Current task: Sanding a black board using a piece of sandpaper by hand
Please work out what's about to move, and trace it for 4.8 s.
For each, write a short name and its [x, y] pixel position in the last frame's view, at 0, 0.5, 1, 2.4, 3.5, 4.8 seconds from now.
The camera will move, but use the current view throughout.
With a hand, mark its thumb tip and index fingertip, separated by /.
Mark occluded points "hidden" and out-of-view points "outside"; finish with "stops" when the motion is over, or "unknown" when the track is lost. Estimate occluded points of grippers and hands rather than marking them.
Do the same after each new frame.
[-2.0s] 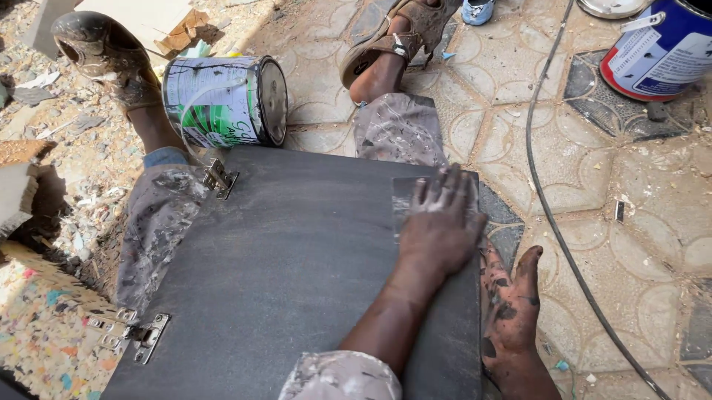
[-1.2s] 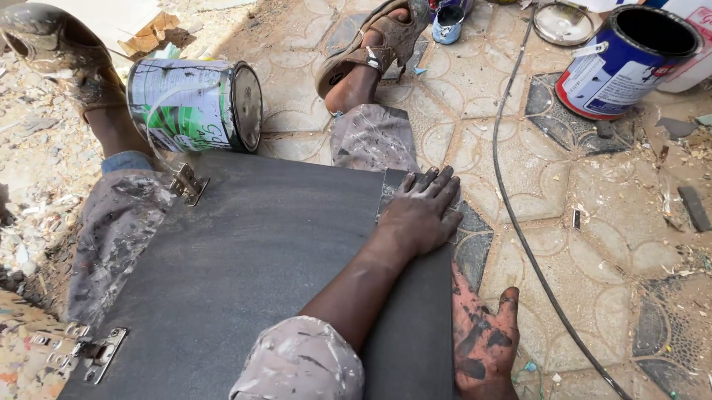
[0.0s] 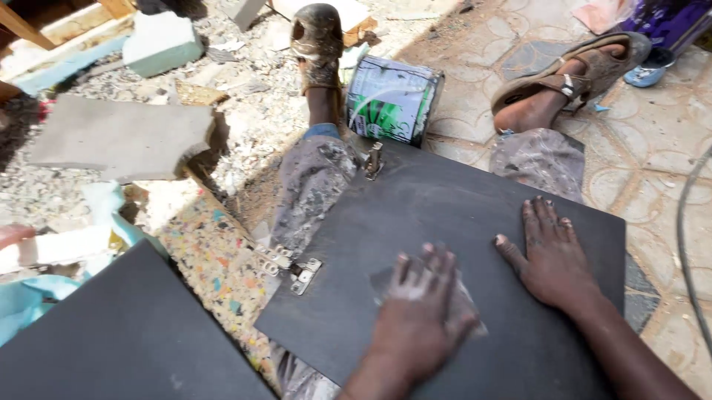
black board with metal hinges: [451, 289] [432, 288] [434, 290] [442, 277] [414, 339] [405, 329]
piece of sandpaper: [428, 294] [426, 297] [426, 284] [378, 309] [314, 274] [353, 230]
left hand: [473, 317]/[448, 256] [478, 310]/[453, 254] [467, 293]/[445, 241] [407, 287]/[408, 266] [350, 265]/[315, 230] [386, 231]/[347, 199]
right hand: [501, 242]/[531, 206] [459, 240]/[490, 208] [461, 245]/[488, 208] [323, 170]/[341, 152] [412, 225]/[432, 205] [420, 212]/[421, 212]

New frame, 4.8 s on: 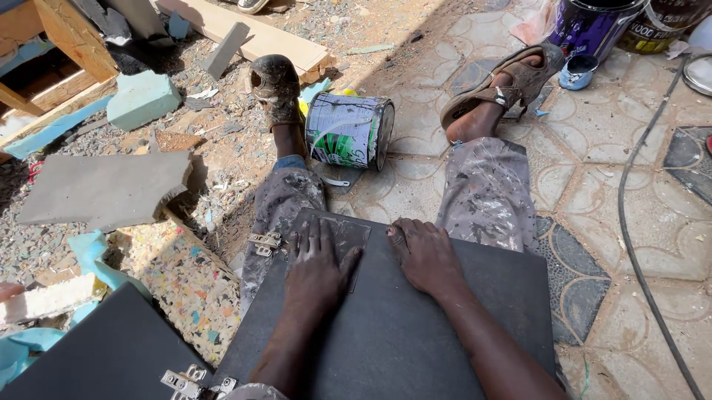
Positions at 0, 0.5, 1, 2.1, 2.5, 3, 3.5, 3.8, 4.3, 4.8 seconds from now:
black board with metal hinges: [389, 344] [388, 343] [389, 337] [387, 320] [399, 336] [389, 341] [372, 340] [373, 339] [375, 347] [384, 343]
piece of sandpaper: [332, 253] [348, 251] [353, 238] [518, 292] [345, 244] [346, 247] [410, 286] [398, 288] [297, 272] [290, 273]
left hand: [362, 252]/[325, 225] [380, 247]/[353, 223] [384, 237]/[329, 224] [560, 330]/[566, 286] [376, 248]/[360, 216] [377, 255]/[364, 221] [462, 309]/[450, 261] [451, 307]/[435, 260] [348, 270]/[325, 237] [339, 270]/[316, 234]
right hand: [392, 230]/[396, 230] [392, 234]/[396, 230] [416, 270]/[433, 232] [570, 287]/[549, 275] [543, 303]/[546, 279] [561, 327]/[554, 302] [560, 343]/[542, 317] [556, 331]/[543, 308] [591, 344]/[545, 312] [543, 341]/[556, 319]

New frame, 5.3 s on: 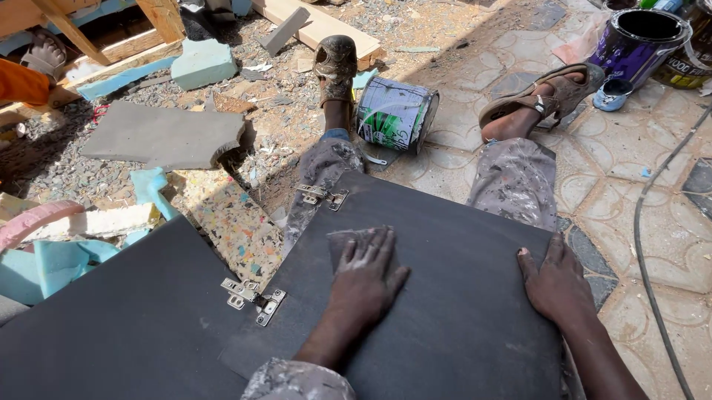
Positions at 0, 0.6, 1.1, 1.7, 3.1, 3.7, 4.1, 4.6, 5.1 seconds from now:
black board with metal hinges: [406, 306] [420, 301] [418, 290] [411, 300] [412, 305] [409, 300] [415, 290] [421, 294] [412, 297]
piece of sandpaper: [359, 256] [352, 194] [362, 193] [382, 191] [493, 241] [382, 269] [388, 309] [293, 349] [244, 352]
left hand: [408, 268]/[389, 228] [393, 193]/[367, 171] [412, 192]/[377, 173] [431, 202]/[410, 172] [529, 261]/[522, 226] [421, 290]/[400, 243] [431, 338]/[406, 279] [320, 349]/[271, 313] [274, 352]/[232, 320]
right hand: [525, 253]/[561, 236] [479, 223]/[493, 206] [475, 212]/[490, 207] [543, 226]/[554, 225] [543, 253]/[576, 252] [494, 226]/[518, 208] [438, 239]/[463, 207] [362, 271]/[380, 230] [307, 313]/[307, 266]

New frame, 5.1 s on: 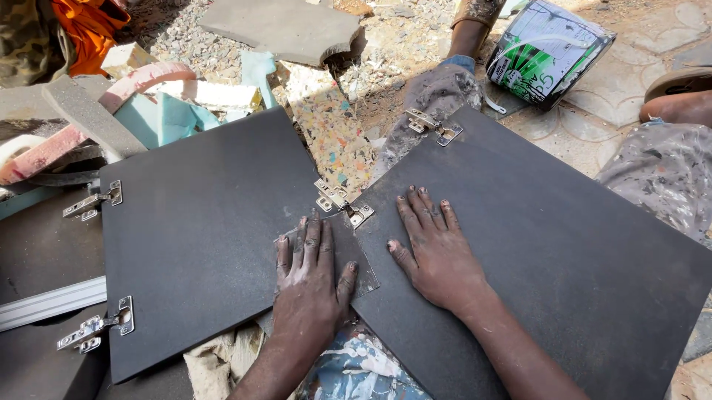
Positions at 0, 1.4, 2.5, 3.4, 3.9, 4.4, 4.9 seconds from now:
black board with metal hinges: [512, 267] [531, 269] [518, 263] [517, 262] [509, 259] [506, 258] [502, 252]
piece of sandpaper: [326, 258] [379, 255] [355, 275] [388, 224] [416, 169] [419, 162] [414, 154]
left hand: [353, 268]/[322, 226] [439, 288]/[408, 228] [384, 292]/[354, 228] [439, 238]/[386, 198] [455, 196]/[435, 150] [433, 185]/[444, 154] [435, 174]/[446, 127]
right hand: [392, 244]/[403, 199] [433, 221]/[432, 189] [434, 220]/[438, 188] [444, 217]/[443, 193] [441, 219]/[454, 190] [442, 218]/[449, 198] [440, 219]/[449, 200]

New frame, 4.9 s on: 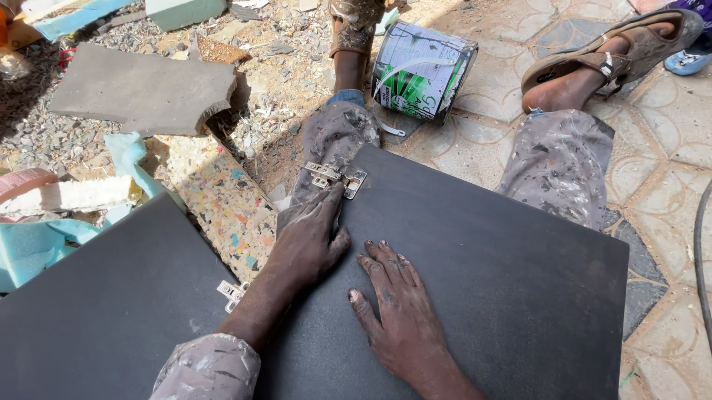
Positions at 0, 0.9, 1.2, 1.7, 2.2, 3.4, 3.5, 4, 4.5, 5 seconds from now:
black board with metal hinges: [428, 306] [434, 316] [434, 316] [434, 316] [437, 312] [441, 300] [440, 300] [444, 297] [443, 312] [439, 319]
piece of sandpaper: [311, 220] [367, 270] [385, 282] [380, 278] [319, 210] [318, 187] [319, 185] [313, 201] [324, 193] [342, 208]
left hand: [340, 236]/[338, 181] [342, 254]/[350, 219] [372, 285]/[374, 250] [379, 319]/[369, 261] [310, 221]/[305, 180] [335, 185]/[306, 193] [334, 185]/[307, 193] [338, 208]/[312, 211] [342, 203]/[315, 194] [363, 208]/[343, 205]
right hand: [355, 294]/[361, 263] [402, 273]/[408, 230] [403, 271]/[411, 229] [385, 285]/[398, 243] [347, 294]/[366, 244] [340, 238]/[368, 195] [342, 239]/[368, 197] [341, 241]/[369, 199] [340, 265]/[366, 219] [402, 247]/[432, 211]

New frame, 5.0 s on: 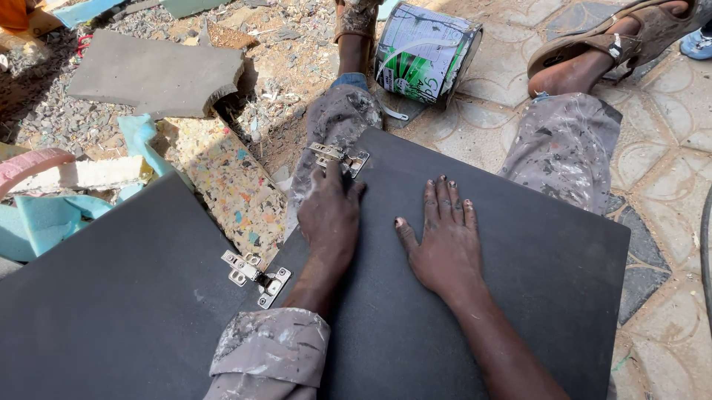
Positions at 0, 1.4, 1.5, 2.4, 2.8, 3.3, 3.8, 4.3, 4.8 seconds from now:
black board with metal hinges: [434, 289] [431, 278] [431, 277] [430, 274] [444, 270] [435, 272] [435, 270] [420, 285] [414, 283]
piece of sandpaper: [343, 181] [356, 156] [350, 168] [341, 134] [351, 135] [358, 128] [355, 123] [389, 139] [385, 153]
left hand: [362, 181]/[343, 179] [370, 162]/[354, 142] [361, 174]/[352, 149] [348, 142]/[342, 123] [355, 141]/[345, 124] [357, 144]/[357, 115] [364, 122]/[361, 119] [435, 161]/[402, 124] [429, 177]/[405, 143]
right hand: [399, 220]/[431, 186] [383, 238]/[408, 191] [383, 235]/[407, 188] [379, 229]/[403, 189] [382, 229]/[406, 191] [382, 228]/[405, 191] [386, 230]/[409, 188] [519, 229]/[550, 193] [638, 259]/[611, 251]

